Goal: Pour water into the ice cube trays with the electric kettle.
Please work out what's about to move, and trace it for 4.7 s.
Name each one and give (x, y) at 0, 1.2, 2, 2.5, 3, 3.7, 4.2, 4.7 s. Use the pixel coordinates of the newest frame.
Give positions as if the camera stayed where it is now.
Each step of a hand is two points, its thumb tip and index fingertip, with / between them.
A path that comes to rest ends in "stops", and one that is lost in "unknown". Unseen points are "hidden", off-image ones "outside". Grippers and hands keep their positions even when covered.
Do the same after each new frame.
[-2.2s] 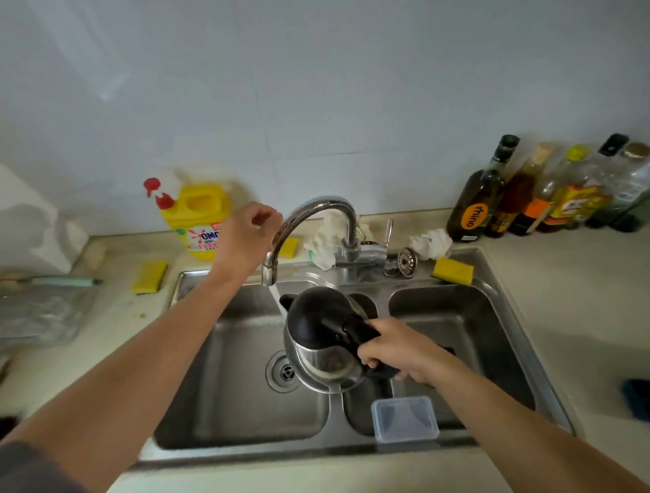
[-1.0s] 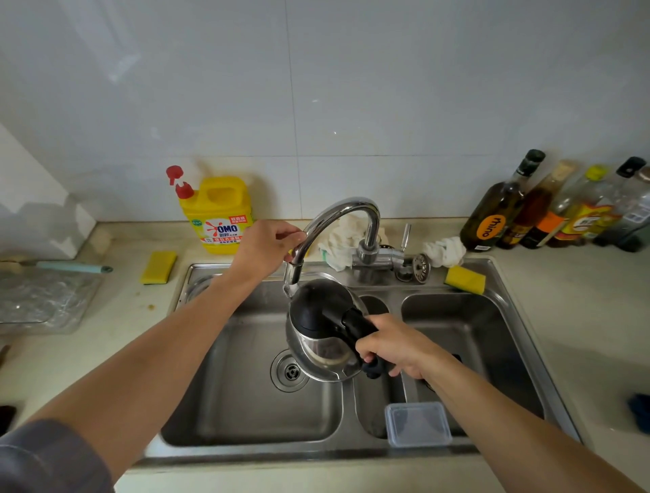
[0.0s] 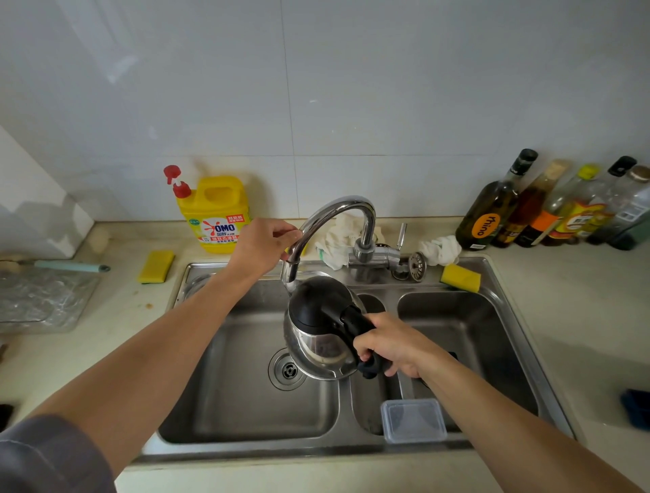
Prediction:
steel electric kettle with black handle: (326, 328) (330, 332) (427, 331) (529, 317) (559, 323) (606, 367) (596, 372) (585, 369)
chrome gooseneck faucet: (337, 205) (338, 206) (381, 207) (333, 204) (325, 201) stops
left hand: (295, 232)/(297, 236) (295, 233)/(298, 236) (370, 202)/(376, 205) (407, 256)/(409, 239) (431, 254)/(423, 244) (513, 355)/(533, 364) (508, 361)/(533, 375) (503, 364)/(525, 376)
right hand: (359, 355)/(347, 341) (363, 357)/(350, 344) (457, 359)/(450, 348) (556, 360)/(558, 351) (597, 363)/(595, 354) (624, 352)/(638, 356) (585, 333)/(610, 340) (563, 324)/(590, 329)

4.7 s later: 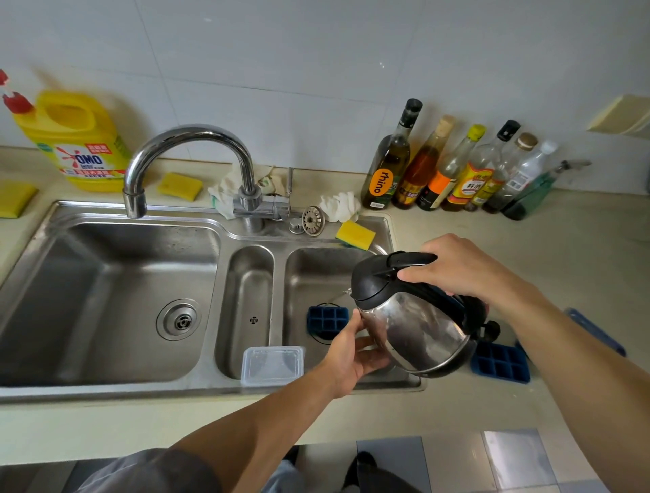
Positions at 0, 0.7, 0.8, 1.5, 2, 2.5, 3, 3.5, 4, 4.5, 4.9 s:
steel electric kettle with black handle: (412, 315) (431, 324) (435, 324) (441, 329) (437, 312) (459, 250) (468, 239) stops
clear plastic tray lid: (272, 365) (272, 365) (272, 365) (272, 365) (272, 365) (272, 365) (272, 365) (272, 365) (273, 364) (335, 308) (329, 319)
left hand: (359, 314)/(380, 325) (376, 318)/(396, 332) (379, 318)/(400, 334) (387, 322)/(405, 336) (385, 297)/(401, 315) (432, 231)/(434, 233) (451, 233)/(445, 229) (262, 323)/(260, 330) (248, 362)/(240, 374) (310, 304)/(308, 313) (309, 322)/(304, 322)
right hand: (397, 271)/(419, 277) (419, 277)/(442, 285) (423, 278)/(447, 285) (434, 281)/(457, 290) (455, 272)/(472, 285) (507, 233)/(513, 241) (520, 249)/(524, 242) (328, 326)/(333, 332) (294, 358)/(302, 369) (354, 312)/(356, 314) (348, 323)/(347, 318)

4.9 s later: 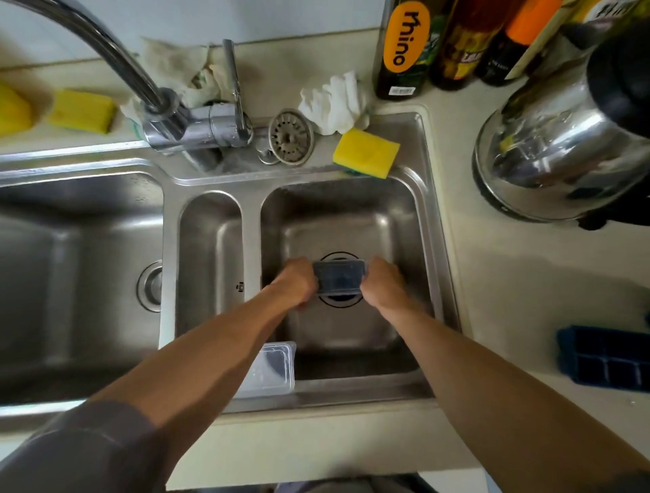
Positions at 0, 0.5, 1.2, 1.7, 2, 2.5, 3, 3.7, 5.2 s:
blue ice cube tray: (339, 278) (340, 277) (355, 282) (378, 292) (357, 295) (480, 310) outside outside outside
blue ice cube tray: (607, 358) (607, 358) (607, 358) (607, 358) (607, 358) (607, 358) (607, 358) (607, 358) (349, 267)
clear plastic tray lid: (339, 276) (340, 276) (355, 281) (379, 291) (358, 294) (481, 308) outside outside hidden
left hand: (313, 283)/(307, 283) (310, 271)/(308, 274) (337, 218)/(333, 257) (366, 201)/(348, 234) (397, 188)/(349, 217) (641, 220)/(535, 213) outside outside (320, 261)/(326, 263)
right hand: (365, 281)/(364, 272) (366, 272)/(361, 271) (388, 259)/(394, 290) (403, 232)/(417, 306) (363, 303)/(373, 311) (480, 320)/(484, 303) outside outside (372, 278)/(369, 276)

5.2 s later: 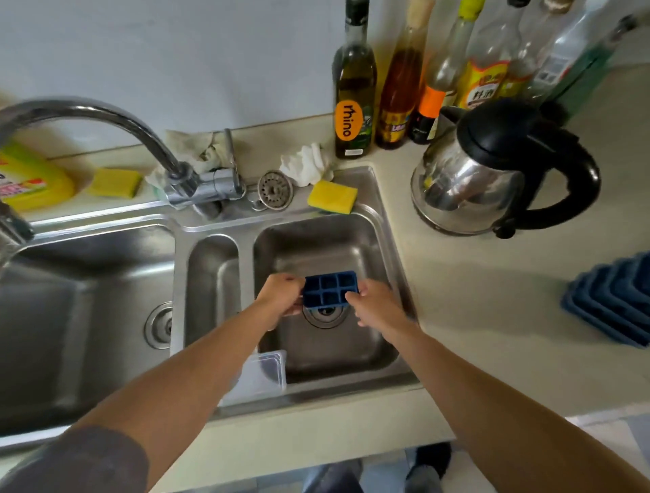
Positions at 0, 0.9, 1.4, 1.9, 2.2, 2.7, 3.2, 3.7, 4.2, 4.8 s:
steel electric kettle with black handle: (490, 170) (490, 170) (486, 173) (492, 212) (484, 257) (420, 295) (403, 296) (399, 296) (405, 297) (415, 298)
blue ice cube tray: (330, 290) (328, 304) (320, 305) stops
left hand: (303, 282)/(309, 284) (315, 278)/(324, 280) (362, 266)/(370, 274) (393, 251)/(402, 250) (390, 271)/(412, 265) (344, 318)/(383, 326) (328, 318)/(363, 323) (325, 314)/(361, 323) (334, 317)/(365, 320) (347, 316)/(373, 320)
right hand: (346, 292)/(345, 292) (460, 209)/(463, 205) (599, 132)/(562, 181) (554, 227)/(567, 233) (572, 230)/(574, 231) (429, 268)/(442, 267) (372, 262)/(386, 265) (359, 258)/(370, 256) (363, 259)/(377, 259) (372, 256)/(391, 257)

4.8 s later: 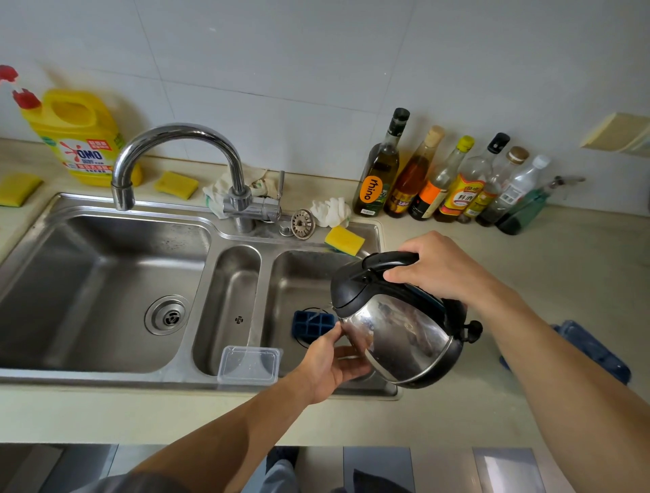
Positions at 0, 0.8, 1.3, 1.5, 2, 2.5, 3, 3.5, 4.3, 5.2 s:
steel electric kettle with black handle: (397, 322) (421, 327) (414, 319) (405, 316) (392, 311) (414, 318) (408, 316) (406, 306) (455, 260) (461, 263)
clear plastic tray lid: (249, 365) (249, 365) (249, 365) (249, 365) (249, 365) (249, 365) (249, 365) (249, 365) (249, 365) (268, 351)
left hand: (345, 325)/(362, 335) (372, 329)/(385, 337) (363, 322)/(379, 330) (355, 320)/(371, 326) (339, 318)/(357, 322) (361, 322)/(378, 327) (358, 319)/(374, 325) (351, 298)/(368, 310) (448, 248)/(442, 245) (242, 342)/(246, 340)
right hand: (383, 274)/(395, 277) (409, 273)/(417, 274) (401, 265)/(411, 267) (391, 263)/(400, 265) (374, 258)/(382, 258) (401, 263)/(408, 264) (397, 263)/(405, 264) (429, 263)/(427, 256) (503, 274)/(515, 268) (284, 361)/(289, 361)

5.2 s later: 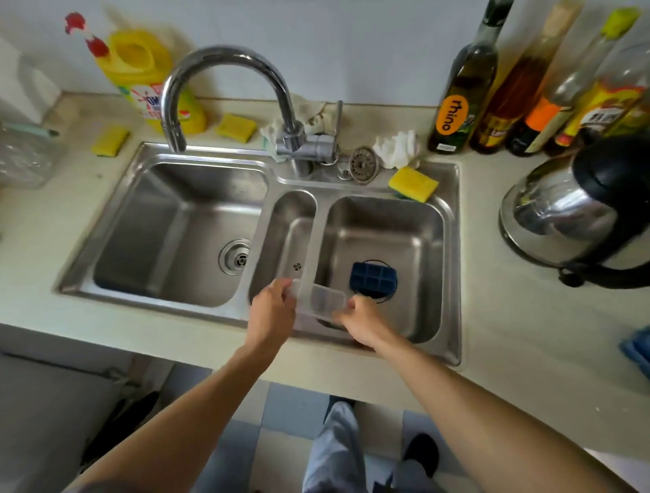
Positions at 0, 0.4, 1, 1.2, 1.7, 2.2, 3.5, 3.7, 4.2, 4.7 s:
blue ice cube tray: (373, 281) (373, 281) (373, 281) (373, 279) (373, 278) (380, 276) (394, 129) (396, 152) (459, 171) outside
clear plastic tray lid: (318, 301) (378, 287) (371, 289) (373, 289) (373, 289) (379, 283) (393, 141) (396, 163) (444, 180) outside
left hand: (290, 289)/(294, 287) (360, 279)/(361, 267) (350, 270)/(353, 270) (352, 268)/(352, 273) (355, 269)/(355, 274) (365, 242)/(360, 265) (398, 73)/(386, 125) (407, 99)/(387, 139) (471, 122)/(454, 161) outside
right hand: (333, 312)/(339, 312) (398, 286)/(398, 288) (393, 282)/(393, 281) (395, 279)/(393, 284) (396, 281)/(391, 285) (397, 279)/(392, 283) (401, 125)/(394, 145) (411, 140)/(401, 152) (464, 184)/(465, 182) outside

